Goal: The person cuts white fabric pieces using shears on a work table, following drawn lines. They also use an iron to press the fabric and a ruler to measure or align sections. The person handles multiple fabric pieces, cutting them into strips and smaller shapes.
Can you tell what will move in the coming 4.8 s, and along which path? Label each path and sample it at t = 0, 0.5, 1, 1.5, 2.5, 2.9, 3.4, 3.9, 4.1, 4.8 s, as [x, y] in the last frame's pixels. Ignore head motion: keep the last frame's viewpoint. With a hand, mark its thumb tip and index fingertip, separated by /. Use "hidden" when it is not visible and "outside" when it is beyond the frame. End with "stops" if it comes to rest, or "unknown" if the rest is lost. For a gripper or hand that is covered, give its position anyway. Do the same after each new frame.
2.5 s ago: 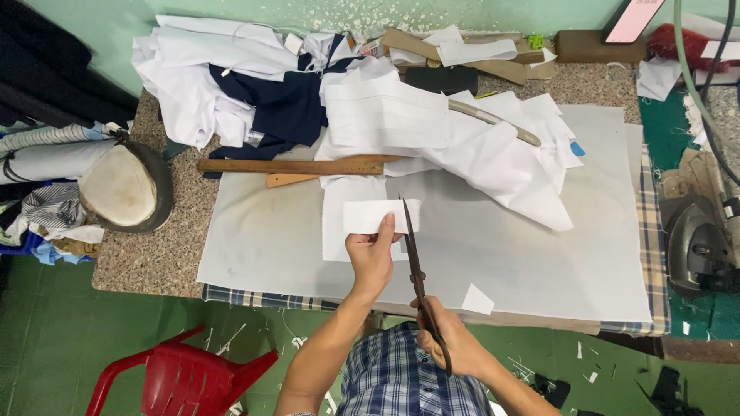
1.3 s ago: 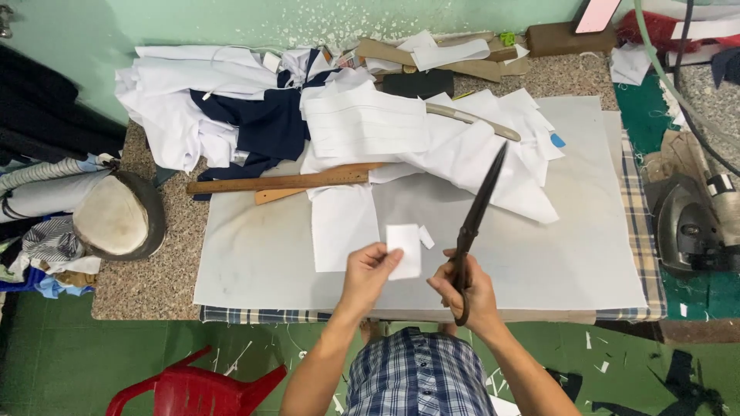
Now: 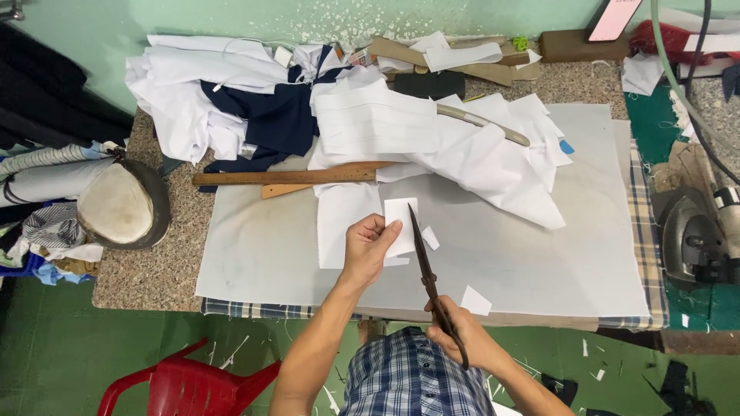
large dark tailor's shears: [428, 280] [436, 272] [461, 286] [565, 287] [604, 189] stops
small folded white fabric piece: [400, 225] [416, 236] [408, 244] [515, 110] [522, 62] stops
large crumpled white fabric: [491, 162] [491, 162] [491, 162] [491, 162] [491, 162] [442, 164] [408, 95] [447, 125] [401, 155] [277, 368]
long white fabric panel with drawn lines: [376, 121] [376, 121] [376, 121] [376, 121] [376, 121] [332, 96] [317, 130] stops
notched rectangular white fabric piece: [343, 214] [343, 214] [343, 214] [343, 214] [343, 214] [343, 214] [357, 229] hidden hidden hidden
curved beige ruler: [483, 122] [483, 122] [483, 122] [483, 122] [483, 122] [483, 122] [523, 68] [570, 5] [525, 89] [525, 89]
left hand: [398, 224]/[388, 239] [416, 233]/[402, 249] [428, 237]/[416, 239] [536, 93]/[531, 97] [372, 168]/[366, 151] [293, 93]/[291, 83] [326, 185]/[300, 145] [383, 188]/[328, 145] [378, 196]/[328, 171] [227, 365]/[227, 359]
right hand: [426, 327]/[425, 318] [439, 323]/[429, 315] [461, 328]/[473, 331] [548, 308]/[547, 311] [493, 186]/[514, 150] [442, 188]/[433, 172] [461, 74]/[451, 48] [502, 156]/[494, 144] [490, 187]/[492, 172] [304, 383]/[290, 357]

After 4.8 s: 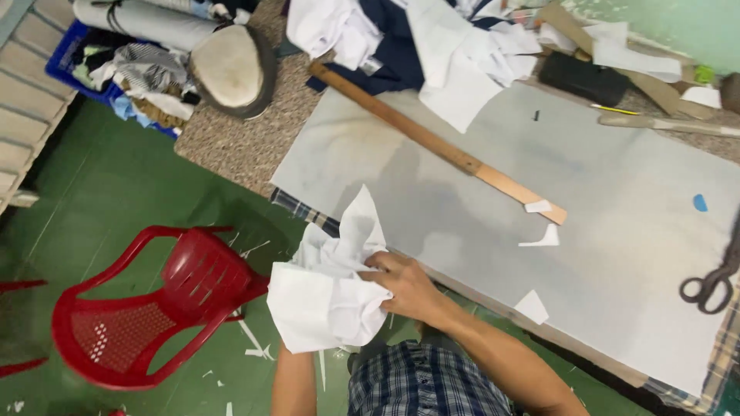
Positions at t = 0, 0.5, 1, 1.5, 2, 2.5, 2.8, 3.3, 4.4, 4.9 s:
large crumpled white fabric: [330, 283] [329, 275] [353, 233] hidden hidden hidden hidden hidden hidden hidden
long white fabric panel with drawn lines: [453, 69] [453, 69] [453, 69] [453, 69] [453, 69] [453, 69] [449, 68] [515, 84] [526, 216] [480, 212]
dark wooden ruler: [395, 119] [395, 119] [395, 119] [395, 119] [395, 119] [401, 117] [388, 104] [392, 90] [453, 102] [453, 102]
light wooden ruler: [486, 174] [486, 174] [486, 174] [486, 174] [486, 174] [483, 177] [477, 176] [428, 124] [465, 130] [465, 130]
white trapezoid fabric scrap: [532, 307] [532, 307] [532, 307] [532, 307] [532, 307] [532, 307] hidden hidden [534, 314] [621, 360]
left hand: [291, 259]/[285, 254] [215, 361]/[222, 355] [354, 271]/[364, 248] [427, 252]/[430, 242] [583, 370]/[580, 352] [477, 178]/[473, 148] [467, 171]/[460, 149] [469, 156]/[464, 132] [501, 211]/[510, 190] [432, 177]/[431, 180]
right hand: [373, 308]/[359, 279] [345, 288]/[338, 263] [357, 241]/[358, 250] [404, 313]/[406, 310] [670, 306]/[667, 297] [527, 175]/[527, 170] [454, 123]/[452, 111] [563, 130]/[560, 136] [496, 297]/[517, 287] [632, 361]/[646, 358]

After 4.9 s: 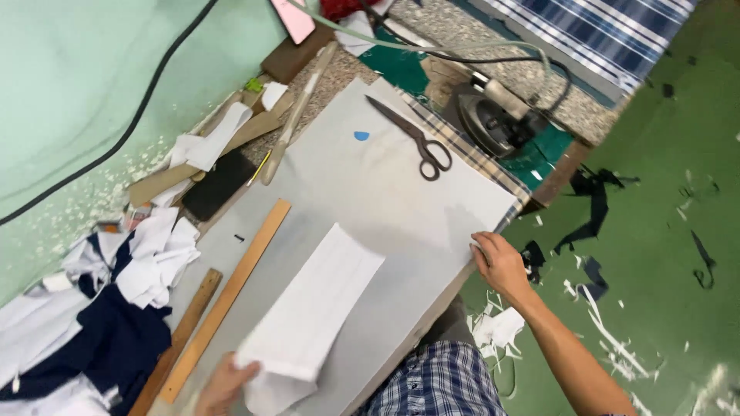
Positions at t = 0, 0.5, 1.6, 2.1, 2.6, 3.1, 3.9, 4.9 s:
large dark tailor's shears: [417, 138] [417, 138] [414, 133] [416, 129] [477, 205] [469, 242] [464, 263] [464, 250]
long white fabric panel with drawn lines: [312, 318] [253, 362] [322, 344] [324, 353] [324, 353] [347, 333] [363, 321] [372, 310]
left hand: [260, 360]/[267, 353] [297, 343]/[289, 339] [299, 345]/[277, 371] [466, 249]/[437, 234] [444, 309]/[429, 319] [438, 314]/[430, 295] [435, 296]/[433, 292] [437, 296]/[437, 290]
right hand: [473, 248]/[473, 235] [465, 131]/[465, 106] [428, 162]/[423, 142] [439, 151]/[431, 132] [506, 204]/[498, 204] [491, 237]/[497, 246] [486, 271]/[487, 274] [486, 258]/[491, 254]

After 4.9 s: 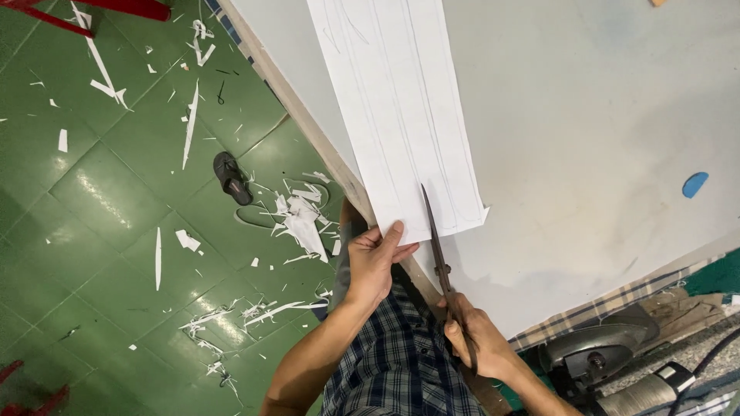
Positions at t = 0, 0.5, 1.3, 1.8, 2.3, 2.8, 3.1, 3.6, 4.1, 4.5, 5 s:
large dark tailor's shears: [442, 270] [449, 268] [440, 243] [441, 246] [441, 247] [429, 217] [428, 214] [428, 215] [413, 169] [412, 170] [403, 133]
long white fabric panel with drawn lines: [397, 116] [398, 115] [395, 90] [396, 98] [403, 96] [387, 45] stops
left hand: [399, 229]/[405, 229] [399, 229]/[405, 219] [399, 227]/[407, 221] [399, 228]/[405, 220] [400, 227]/[407, 224] [344, 159]/[331, 138] [373, 97]/[366, 44] [374, 95]/[365, 42] [373, 94]/[355, 38] [373, 95]/[355, 39] [365, 79]/[344, 22]
right hand: [445, 323]/[435, 312] [454, 319]/[447, 314] [451, 296]/[435, 283] [446, 297]/[439, 290] [446, 299]/[441, 295] [432, 269]/[422, 261] [429, 269]/[420, 267] [425, 266]/[423, 266] [410, 217]/[408, 234] [404, 216]/[406, 229] [396, 182]/[396, 193]

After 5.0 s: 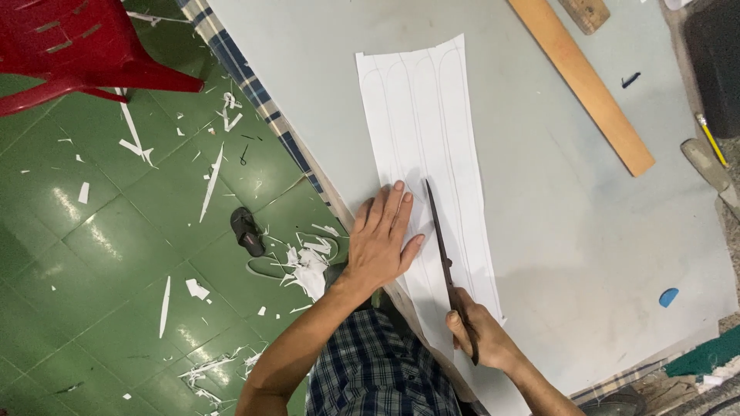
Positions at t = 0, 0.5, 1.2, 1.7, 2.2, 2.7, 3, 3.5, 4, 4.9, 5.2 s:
large dark tailor's shears: [446, 265] [444, 257] [437, 228] [435, 223] [433, 213] [428, 184] [430, 186] [425, 153] [426, 148] [519, 343] [472, 384]
long white fabric panel with drawn lines: [431, 191] [431, 191] [431, 191] [431, 191] [431, 191] [431, 191] [431, 191] [431, 191] [431, 191] [437, 157] [449, 190]
white fabric strip with drawn lines: hidden hidden hidden hidden hidden hidden hidden hidden hidden [359, 107] [421, 237]
left hand: [423, 234]/[410, 195] [410, 161]/[403, 113] [408, 159]/[398, 110] [404, 117]/[411, 74] [402, 115]/[401, 65] [401, 113]/[400, 64] [401, 112]/[399, 63] [400, 111]/[397, 61] [400, 110]/[397, 59] [431, 166]/[449, 85] [420, 297]/[421, 296]
right hand: [448, 315]/[437, 307] [444, 305]/[443, 311] [438, 277]/[438, 289] [433, 269]/[426, 274] [430, 256]/[424, 258] [419, 226]/[425, 245] [420, 226]/[430, 247] [419, 192]/[418, 210] [421, 188]/[422, 206] [508, 394]/[495, 373] outside

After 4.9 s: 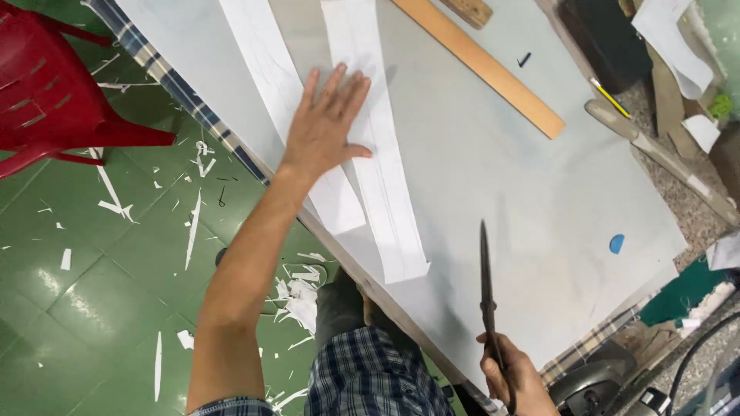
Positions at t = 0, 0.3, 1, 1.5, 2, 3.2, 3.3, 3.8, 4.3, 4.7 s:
large dark tailor's shears: [488, 307] [454, 359] [437, 346] [430, 329] [432, 329] [447, 333] [445, 323] [433, 300] [431, 299] [427, 279]
long white fabric panel with drawn lines: [375, 144] [383, 166] [384, 186] [381, 189] [381, 190] [381, 193] [382, 190] [379, 168] stops
white fabric strip with drawn lines: [281, 98] [340, 188] stops
left hand: [372, 154]/[368, 79] [378, 270]/[380, 270] [404, 290]/[405, 281] [403, 289]/[405, 285] [402, 289]/[405, 285] [403, 289]/[408, 290] [403, 290]/[407, 287] [400, 236]/[392, 206] [399, 223]/[394, 187] [398, 223]/[388, 184]
right hand: [483, 356]/[473, 343] [466, 402]/[448, 400] [451, 394]/[426, 355] [437, 377]/[417, 358] [438, 375]/[422, 364] [456, 377]/[441, 369] [455, 367]/[441, 359] [439, 344]/[427, 338] [432, 340]/[427, 338] [428, 321]/[421, 318]

